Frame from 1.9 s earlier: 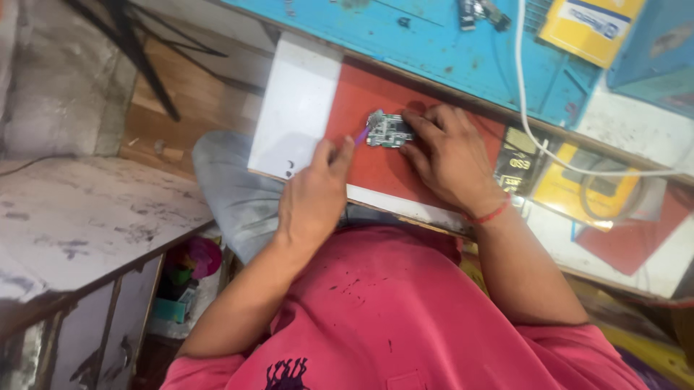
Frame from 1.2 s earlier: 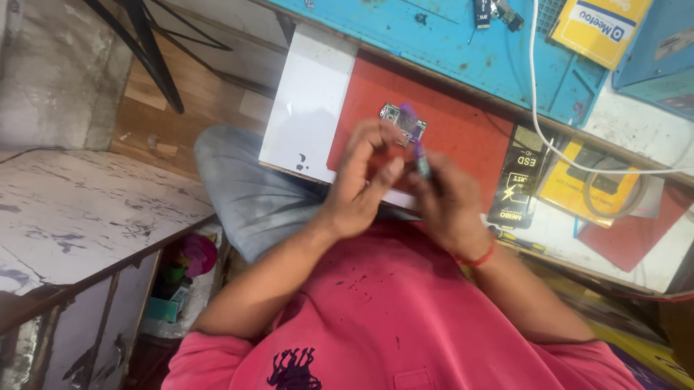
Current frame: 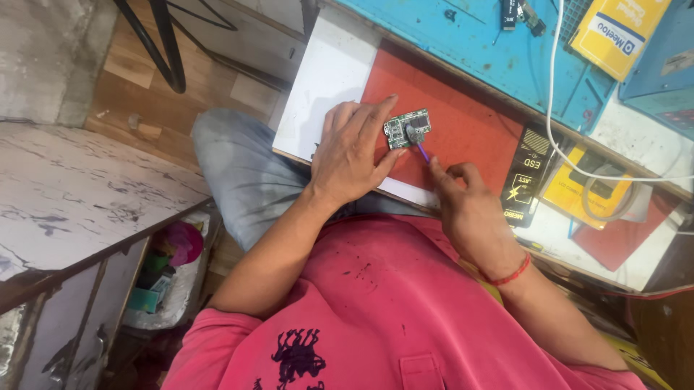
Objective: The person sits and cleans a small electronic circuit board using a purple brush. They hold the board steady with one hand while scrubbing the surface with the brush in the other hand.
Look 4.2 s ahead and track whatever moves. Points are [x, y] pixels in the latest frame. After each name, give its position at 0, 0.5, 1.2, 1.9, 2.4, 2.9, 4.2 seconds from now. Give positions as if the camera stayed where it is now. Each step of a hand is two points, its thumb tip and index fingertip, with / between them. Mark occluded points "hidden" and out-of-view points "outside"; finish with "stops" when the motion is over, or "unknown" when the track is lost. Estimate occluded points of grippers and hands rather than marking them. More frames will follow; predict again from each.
purple toothbrush: [423, 153] [424, 149] [420, 132] [439, 135] [416, 152] [425, 115] [426, 132]
left hand: [400, 153]/[392, 93] [400, 154]/[389, 97] [401, 153]/[393, 95] [396, 152]/[392, 107] [398, 151]/[391, 105] [397, 150]/[388, 106] [393, 150]/[384, 107]
right hand: [441, 182]/[426, 142] [442, 170]/[425, 135] [444, 165]/[426, 136] [463, 176]/[450, 142] [441, 193]/[432, 150] [442, 168]/[427, 132] [448, 178]/[431, 146]

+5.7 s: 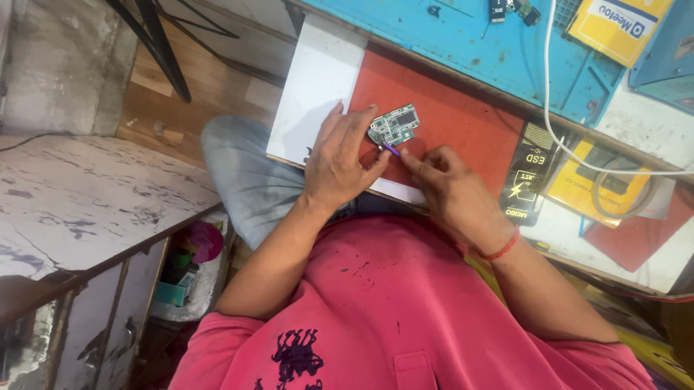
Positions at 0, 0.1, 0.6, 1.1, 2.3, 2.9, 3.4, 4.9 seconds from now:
purple toothbrush: [393, 151] [410, 132] [416, 123] [417, 124] [398, 158] [415, 131] [396, 141] [412, 135]
right hand: [425, 176]/[406, 146] [435, 170]/[414, 142] [437, 163]/[419, 132] [445, 167]/[425, 133] [423, 184]/[398, 149] [437, 175]/[416, 138] [436, 178]/[409, 141] [439, 176]/[417, 145]

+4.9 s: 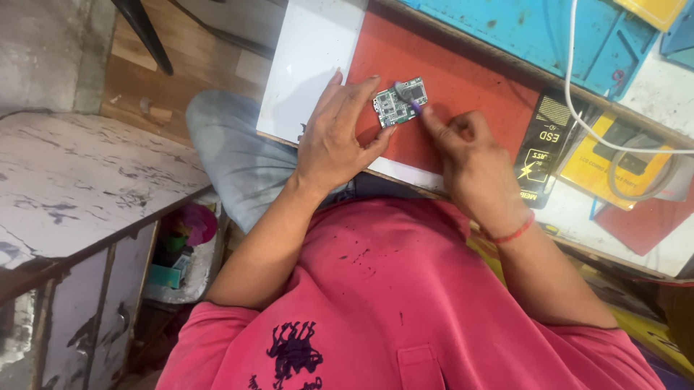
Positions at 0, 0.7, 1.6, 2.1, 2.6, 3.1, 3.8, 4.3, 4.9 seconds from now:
purple toothbrush: [416, 107] [394, 123] [441, 110] [431, 102] [433, 95] [423, 109] [418, 114] [420, 117] [426, 106]
right hand: [444, 152]/[422, 118] [443, 155]/[417, 124] [457, 151]/[448, 117] [459, 152]/[434, 116] [463, 136]/[439, 106] [458, 145]/[431, 110] [456, 148]/[435, 111] [455, 148]/[434, 116] [449, 145]/[432, 112]

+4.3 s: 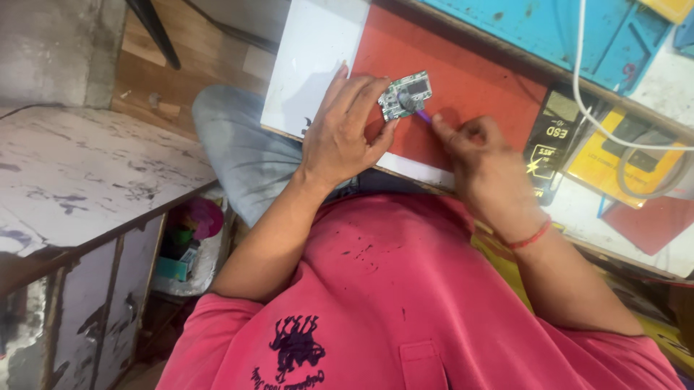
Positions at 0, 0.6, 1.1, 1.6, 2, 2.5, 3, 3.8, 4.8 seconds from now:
purple toothbrush: [423, 116] [430, 104] [414, 107] [407, 121] [406, 123] [413, 103] [429, 105] [412, 118] [425, 76]
right hand: [459, 147]/[438, 114] [453, 144]/[436, 110] [451, 147]/[427, 109] [447, 161]/[427, 121] [436, 155]/[416, 115] [448, 152]/[424, 115] [455, 149]/[436, 111] [444, 150]/[427, 116] [446, 135]/[433, 96]

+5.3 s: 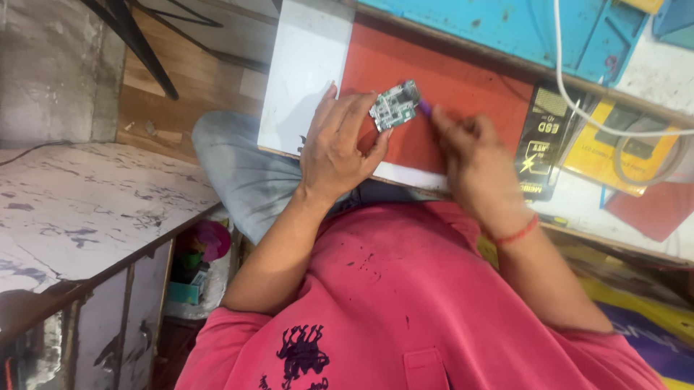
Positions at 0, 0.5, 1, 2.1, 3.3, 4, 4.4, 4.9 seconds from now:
purple toothbrush: [425, 107] [422, 101] [425, 89] [400, 118] [396, 124] [402, 125] [404, 97] [432, 97]
right hand: [445, 151]/[426, 115] [454, 144]/[427, 114] [456, 142]/[426, 108] [437, 148]/[411, 118] [443, 154]/[417, 118] [442, 153]/[417, 118] [422, 135]/[406, 101] [455, 149]/[433, 115]

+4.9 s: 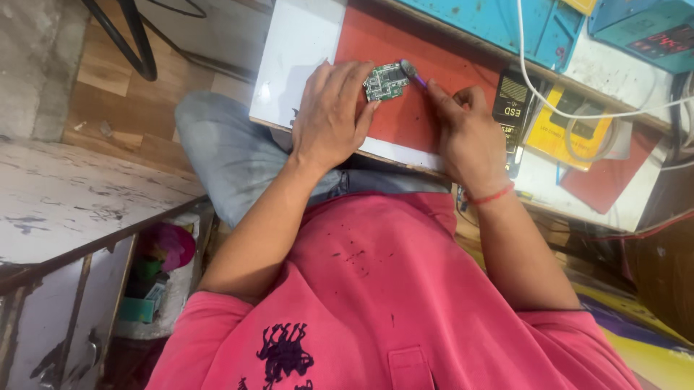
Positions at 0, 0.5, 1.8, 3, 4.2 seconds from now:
purple toothbrush: [421, 81] [400, 87] [385, 55] [389, 94] [392, 91]
left hand: [374, 109]/[369, 68] [380, 107]/[366, 63] [375, 103]/[359, 62] [374, 99]/[361, 60] [367, 98]/[358, 52]
right hand: [442, 131]/[421, 98] [422, 137]/[405, 96] [414, 101]/[394, 66] [419, 120]/[398, 89] [428, 106]/[403, 85]

